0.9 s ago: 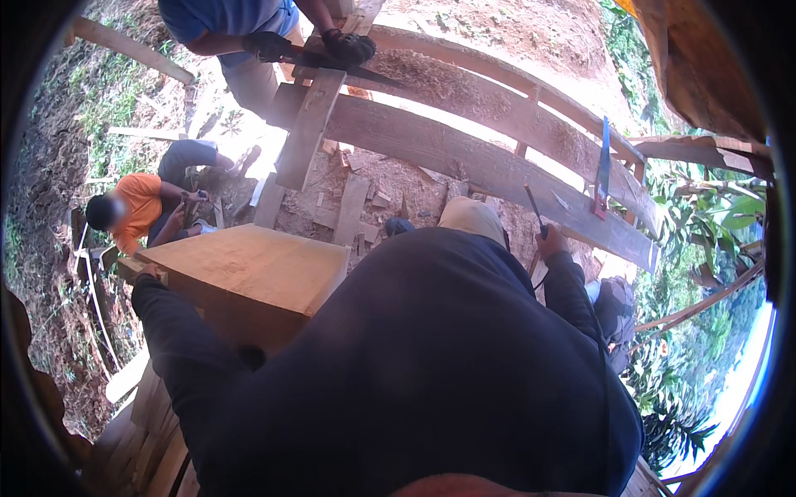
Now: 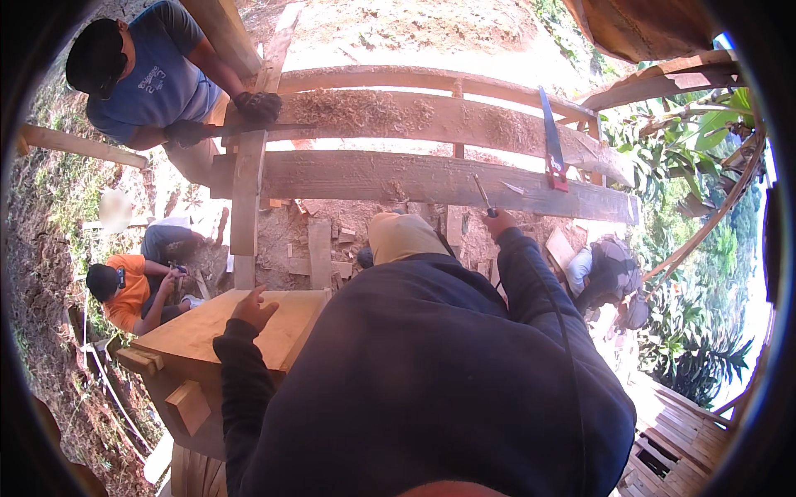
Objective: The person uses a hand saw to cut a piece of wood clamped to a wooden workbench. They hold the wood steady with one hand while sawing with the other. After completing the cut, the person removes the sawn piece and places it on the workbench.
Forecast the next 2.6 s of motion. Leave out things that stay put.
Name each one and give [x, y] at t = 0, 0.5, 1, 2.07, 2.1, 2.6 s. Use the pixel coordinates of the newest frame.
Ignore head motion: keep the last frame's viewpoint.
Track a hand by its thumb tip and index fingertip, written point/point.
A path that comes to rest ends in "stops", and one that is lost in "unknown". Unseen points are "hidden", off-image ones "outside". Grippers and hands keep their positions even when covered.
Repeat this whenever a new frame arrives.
metal chisel with dark handle: [485, 198] [447, 162] [438, 139] [438, 137] [441, 138] [454, 127]
left hand: [276, 305]/[261, 287] [266, 324]/[252, 315] [272, 351]/[266, 355] [284, 346]/[281, 352] [284, 343]/[281, 349] [322, 320]/[312, 322]
right hand: [482, 217]/[489, 219] [441, 179]/[443, 184] [437, 156]/[442, 158] [437, 153]/[441, 156] [439, 154]/[443, 157] [451, 144]/[456, 148]

